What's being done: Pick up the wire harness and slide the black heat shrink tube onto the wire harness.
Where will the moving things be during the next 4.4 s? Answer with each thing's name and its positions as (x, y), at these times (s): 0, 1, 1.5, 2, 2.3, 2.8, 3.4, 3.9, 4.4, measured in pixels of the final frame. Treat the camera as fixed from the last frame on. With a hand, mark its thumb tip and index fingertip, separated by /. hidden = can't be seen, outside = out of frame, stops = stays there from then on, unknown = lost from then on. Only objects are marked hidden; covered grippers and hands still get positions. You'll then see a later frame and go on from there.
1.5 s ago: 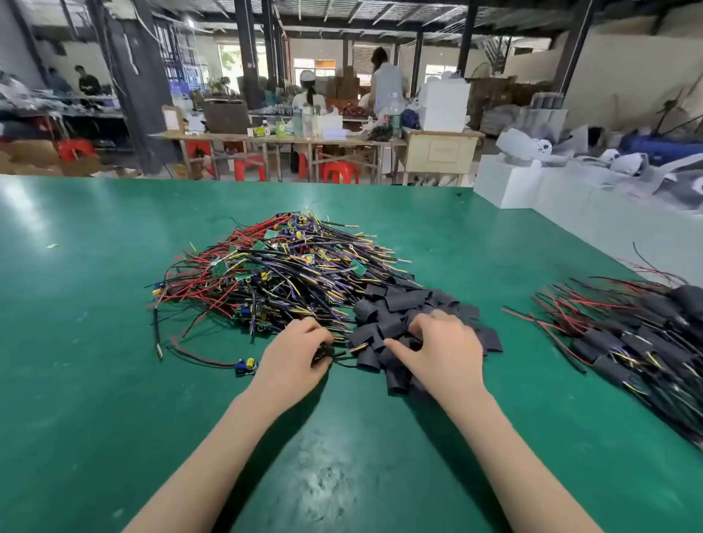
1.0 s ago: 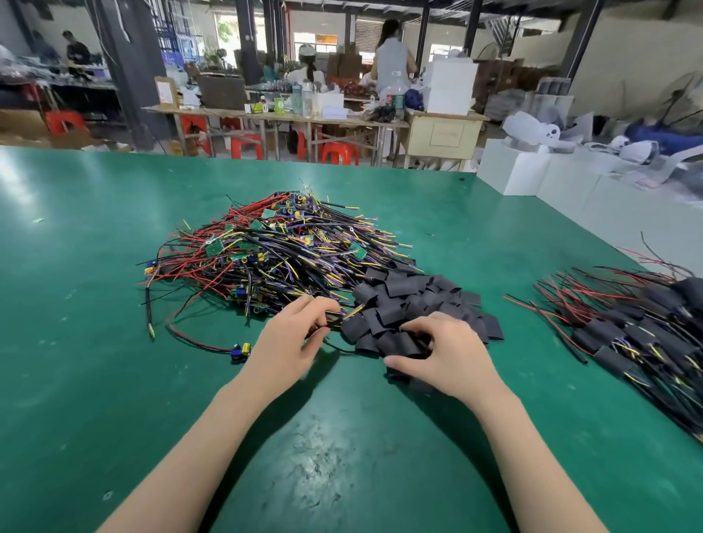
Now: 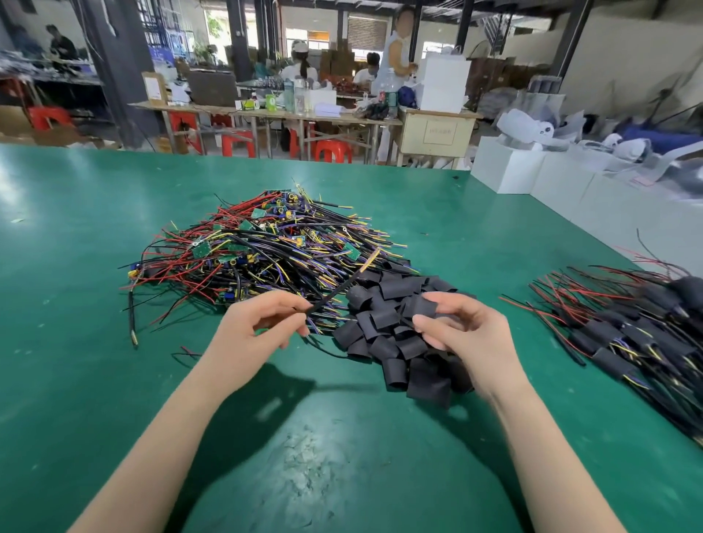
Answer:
wire harness with small circuit board: (269, 327) (303, 355) (278, 340) (302, 358) (320, 368) (339, 354) (352, 348) stops
black heat shrink tube: (418, 309) (354, 359) (417, 322) (383, 352) (379, 351) (367, 356) (375, 349) (371, 351) (368, 346)
left hand: (299, 317)/(309, 311) (336, 357)/(339, 363) (309, 337)/(326, 337) (328, 355)/(343, 350) (310, 371)/(313, 344) (336, 365)/(340, 341) (346, 357)/(347, 322) (346, 360)/(345, 329) (341, 360)/(344, 328)
right hand: (416, 323)/(425, 301) (354, 374)/(356, 338) (416, 337)/(422, 318) (389, 368)/(392, 342) (386, 370)/(392, 349) (364, 378)/(365, 347) (375, 367)/(368, 332) (369, 365)/(364, 339) (360, 364)/(360, 332)

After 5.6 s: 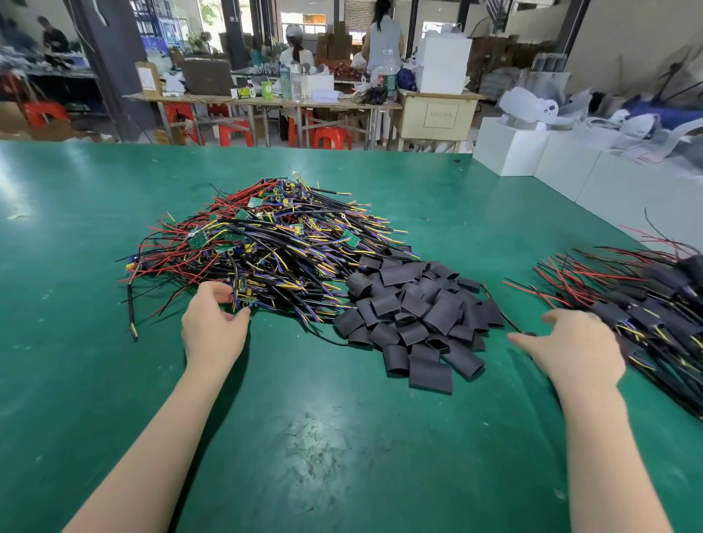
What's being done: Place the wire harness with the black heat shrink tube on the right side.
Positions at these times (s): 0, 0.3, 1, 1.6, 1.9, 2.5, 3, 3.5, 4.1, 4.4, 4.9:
wire harness with small circuit board: hidden hidden hidden hidden hidden (244, 275) (233, 291) (200, 288) (199, 272) (204, 245) (271, 283)
black heat shrink tube: (462, 359) (463, 361) (451, 312) (435, 335) (435, 340) (420, 314) (415, 316) (416, 315) (420, 307) stops
left hand: (248, 309)/(230, 291) (241, 304)/(233, 296) (231, 293)/(225, 285) (227, 251)/(213, 243) (232, 248)/(218, 249) (257, 280)/(245, 271) (239, 288)/(239, 285) (217, 277)/(211, 273) (222, 244)/(222, 248) (230, 228)/(232, 231) (294, 275)/(298, 281)
right hand: (512, 337)/(543, 327) (452, 357)/(482, 357) (458, 322)/(465, 320) (411, 357)/(424, 346) (412, 361)/(428, 346) (413, 332)/(427, 309) (410, 334)/(421, 312) (411, 333)/(423, 309) (418, 330)/(424, 298) (420, 324)/(426, 292) (421, 312)/(422, 291)

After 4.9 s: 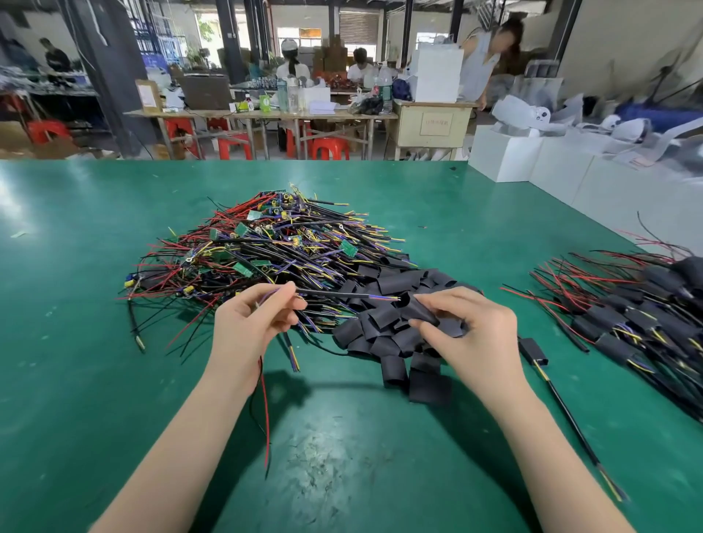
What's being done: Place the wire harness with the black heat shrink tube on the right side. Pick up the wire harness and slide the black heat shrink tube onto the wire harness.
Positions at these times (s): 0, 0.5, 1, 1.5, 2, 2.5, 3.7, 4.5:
wire harness with small circuit board: (269, 297) (301, 319) (350, 320) (357, 328) (359, 331) (359, 331) (376, 352) (545, 344)
black heat shrink tube: (418, 311) (394, 328) (411, 310) (388, 334) (386, 332) (389, 333) (377, 352) (537, 337)
left hand: (292, 287)/(296, 294) (326, 311)/(324, 324) (341, 337)/(340, 323) (340, 321)/(350, 332) (344, 328)/(347, 339) (343, 336)/(354, 325) (348, 355)/(350, 355) (314, 315)/(324, 304)
right hand: (417, 321)/(418, 300) (408, 344)/(398, 319) (414, 325)/(414, 297) (389, 349)/(382, 322) (385, 349)/(381, 317) (386, 346)/(382, 320) (370, 365)/(364, 340) (532, 345)/(549, 349)

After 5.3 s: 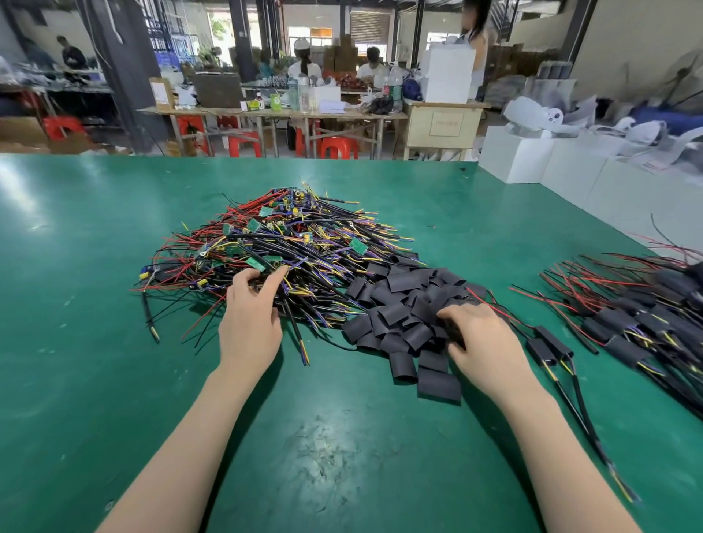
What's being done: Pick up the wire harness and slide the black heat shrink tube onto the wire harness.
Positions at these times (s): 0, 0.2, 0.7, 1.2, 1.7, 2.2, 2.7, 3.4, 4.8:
wire harness with small circuit board: hidden hidden hidden hidden (221, 314) (266, 308) (299, 328) (350, 344) (373, 337)
black heat shrink tube: hidden hidden (440, 337) (440, 336) (437, 320) (430, 313) (427, 317) (414, 328) (400, 341)
left hand: (267, 312)/(282, 266) (272, 302)/(282, 289) (302, 309)/(311, 305) (244, 282)/(238, 257) (247, 324)/(241, 309) (305, 290)/(314, 284) (336, 317)/(347, 315) (375, 354)/(369, 310) (359, 341)/(365, 342)
right hand: (457, 339)/(440, 311) (448, 344)/(436, 319) (435, 343)/(436, 333) (434, 348)/(440, 322) (434, 336)/(437, 314) (424, 327)/(428, 301) (421, 331)/(423, 307) (415, 339)/(414, 319) (398, 358)/(394, 332)

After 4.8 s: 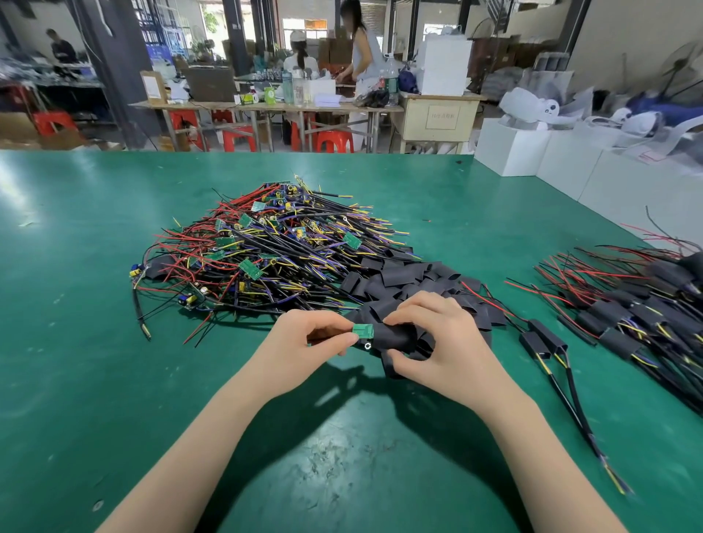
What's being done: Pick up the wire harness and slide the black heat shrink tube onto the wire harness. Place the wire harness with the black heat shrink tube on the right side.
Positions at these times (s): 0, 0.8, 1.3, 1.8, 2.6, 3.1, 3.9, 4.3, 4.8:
wire harness with small circuit board: (365, 332) (364, 320) (372, 325) (394, 316) (501, 333) (562, 343) stops
black heat shrink tube: (392, 336) (384, 324) (380, 327) (394, 316) (495, 325) (552, 331) stops
wire harness with small circuit board: hidden hidden hidden hidden hidden (253, 308) (247, 310) (278, 326) (280, 322)
black heat shrink tube: hidden hidden hidden hidden hidden (458, 337) (454, 337) (426, 302) (425, 292)
left hand: (352, 336)/(357, 338) (354, 333)/(358, 315) (352, 335)/(354, 320) (336, 302)/(341, 292) (272, 275)/(281, 266) (270, 325)/(287, 299) (305, 289)/(314, 274) (329, 307)/(338, 296) (323, 301)/(336, 287)
right hand: (391, 353)/(387, 326) (380, 336)/(383, 304) (383, 337)/(382, 312) (390, 325)/(392, 299) (513, 298)/(532, 292) (440, 339)/(465, 326) (453, 349)/(473, 349) (439, 317)/(431, 298) (428, 305)/(425, 278)

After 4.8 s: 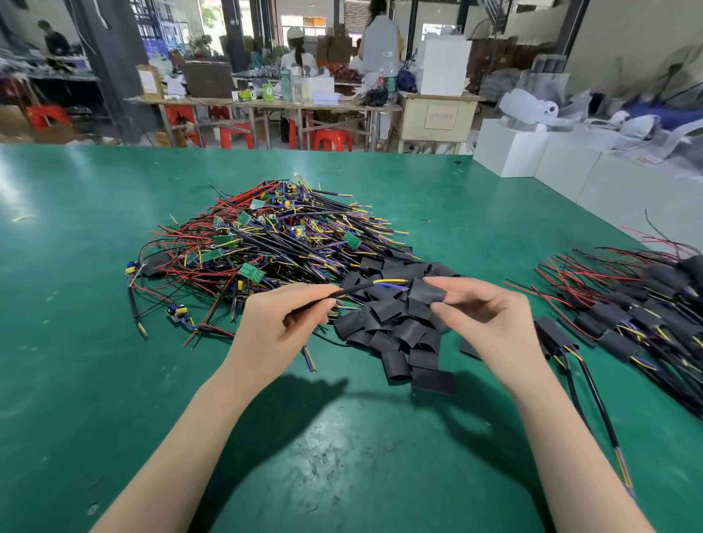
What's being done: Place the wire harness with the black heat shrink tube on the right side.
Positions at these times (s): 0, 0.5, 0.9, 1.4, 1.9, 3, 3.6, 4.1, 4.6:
wire harness with small circuit board: (280, 322) (297, 335) (308, 338) (315, 339) (324, 339) (367, 333) stops
black heat shrink tube: (427, 293) (407, 312) (397, 328) (398, 335) (413, 326) (394, 331) (393, 333) (390, 341) (387, 335)
left hand: (324, 302)/(337, 287) (344, 320)/(356, 310) (348, 325)/(356, 319) (355, 329)/(362, 325) (321, 368)/(318, 339) (350, 332)/(357, 338) (353, 330)/(360, 334) stops
right hand: (430, 306)/(428, 279) (417, 327)/(404, 300) (394, 347)/(391, 315) (391, 354)/(387, 322) (402, 340)/(409, 306) (388, 352)/(389, 316) (396, 352)/(382, 322) (390, 355)/(381, 338) (395, 351)/(378, 328)

